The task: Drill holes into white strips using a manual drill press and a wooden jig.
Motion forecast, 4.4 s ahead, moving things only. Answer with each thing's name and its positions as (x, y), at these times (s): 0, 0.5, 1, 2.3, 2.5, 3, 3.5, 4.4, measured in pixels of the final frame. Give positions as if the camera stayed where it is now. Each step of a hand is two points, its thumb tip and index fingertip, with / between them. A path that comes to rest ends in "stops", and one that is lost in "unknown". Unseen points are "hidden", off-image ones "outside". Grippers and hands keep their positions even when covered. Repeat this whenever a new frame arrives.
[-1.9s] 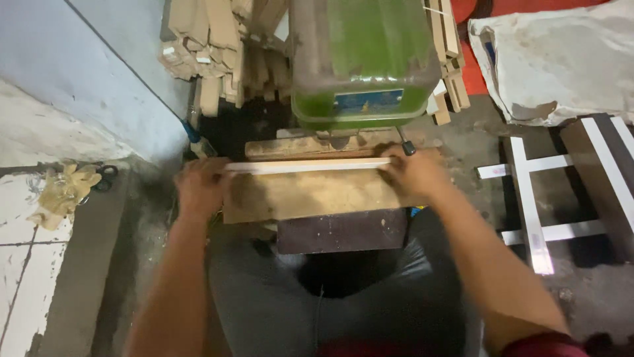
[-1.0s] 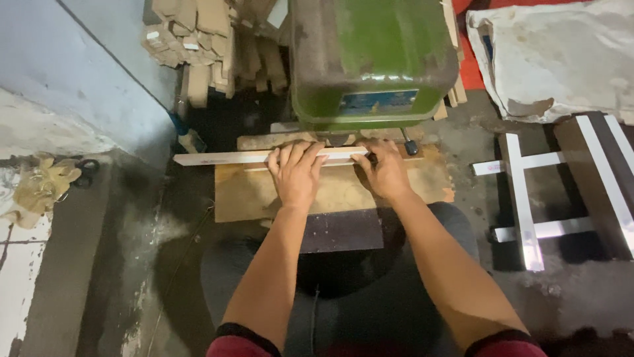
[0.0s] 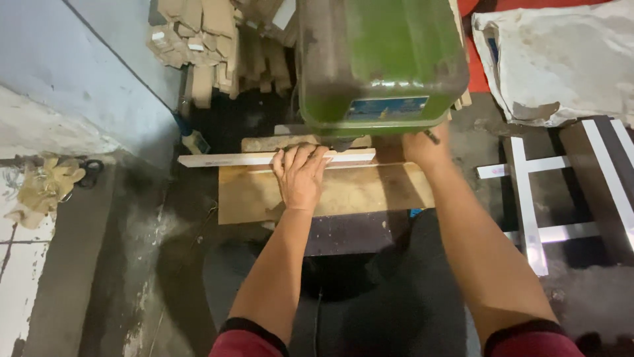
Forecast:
white-faced wooden strip: (276, 158) (276, 158) (277, 171) outside outside outside outside hidden
drill press feed handle with black knobs: (429, 135) (411, 146) stops
left hand: (326, 159)/(325, 149) (327, 158)/(326, 148) (287, 171)/(284, 164) outside outside outside outside (519, 246)/(509, 237)
right hand: (392, 132)/(397, 130) (425, 147)/(409, 147) (371, 184)/(369, 160) outside unknown

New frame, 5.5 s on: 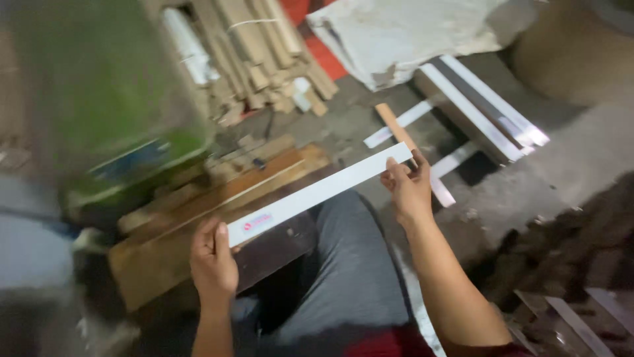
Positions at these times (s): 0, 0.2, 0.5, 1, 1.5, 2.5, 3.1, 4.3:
white strip with red logo: (319, 192) (264, 204) (227, 199) (218, 191) (219, 192) (211, 193) stops
drill press feed handle with black knobs: (250, 157) (250, 157) (250, 157) (250, 157) (250, 157) (264, 147) (232, 124) (240, 145)
left hand: (221, 229)/(218, 223) (163, 252)/(158, 256) (138, 252)/(133, 251) (127, 242)/(123, 241) (127, 240)/(125, 240) (208, 207)/(205, 200) stops
right hand: (391, 161)/(407, 155) (329, 169)/(346, 158) (298, 164)/(304, 156) (292, 156)/(297, 152) (296, 156)/(300, 152) (249, 146)/(251, 153) (195, 89)/(193, 67) (256, 163)/(241, 143)

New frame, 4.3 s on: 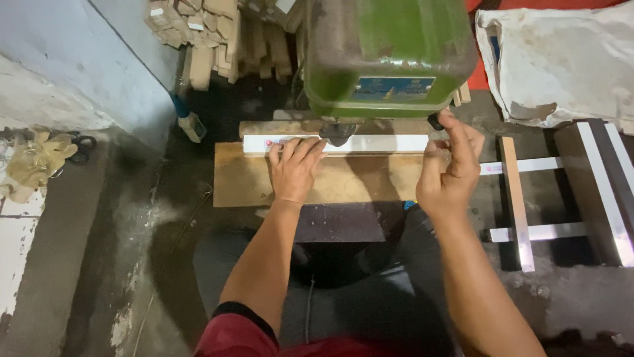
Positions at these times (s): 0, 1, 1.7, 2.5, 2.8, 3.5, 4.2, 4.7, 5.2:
white strip with red logo: (336, 145) (339, 144) (341, 146) (379, 144) stops
drill press feed handle with black knobs: (437, 119) (430, 119) (412, 133) (412, 133) (412, 133) (415, 127) (454, 95) (439, 117) (439, 119)
left hand: (325, 154)/(325, 144) (323, 153)/(326, 145) (256, 148)/(246, 149) (290, 147)/(286, 146) (289, 145)/(281, 141) (324, 154)/(326, 144) stops
right hand: (436, 144)/(441, 118) (416, 107)/(411, 99) (427, 149)/(426, 148) (463, 150)/(464, 150) (464, 147)/(469, 145) (405, 136)/(410, 140) (453, 88)/(461, 47) (432, 139)/(442, 117) (432, 139)/(442, 117)

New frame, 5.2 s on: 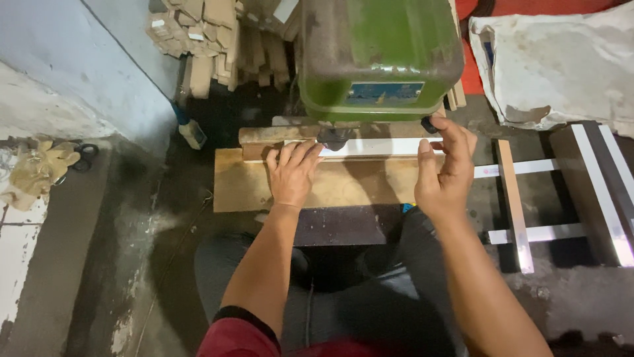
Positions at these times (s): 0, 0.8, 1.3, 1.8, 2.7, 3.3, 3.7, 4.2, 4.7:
white strip with red logo: (376, 148) (374, 147) (377, 147) (378, 148) (411, 145) stops
drill press feed handle with black knobs: (432, 122) (455, 85) (413, 139) (406, 136) (406, 136) (400, 137) (447, 115) (449, 104) (430, 120)
left hand: (321, 159)/(321, 147) (313, 160)/(321, 148) (323, 159)/(323, 148) (289, 154)/(288, 154) (321, 149)/(322, 147) (322, 151)/(319, 150) (320, 151)/(318, 149) stops
right hand: (425, 141)/(434, 120) (446, 61)/(448, 44) (422, 138)/(410, 146) (463, 148)/(462, 148) (486, 150)/(493, 147) (397, 140)/(397, 156) (400, 103)/(398, 101) (442, 108)/(443, 69) (430, 147)/(434, 117)

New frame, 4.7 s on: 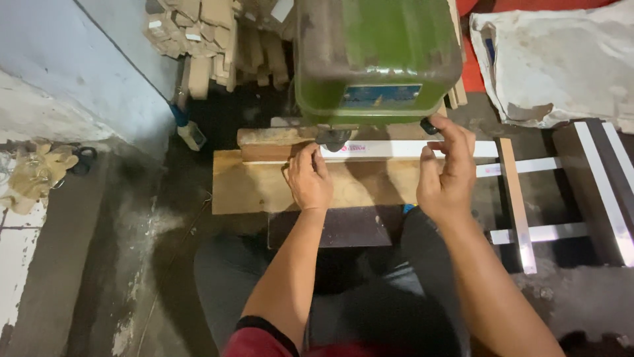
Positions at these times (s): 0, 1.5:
right hand: (431, 150)/(434, 120) (413, 129)/(403, 128)

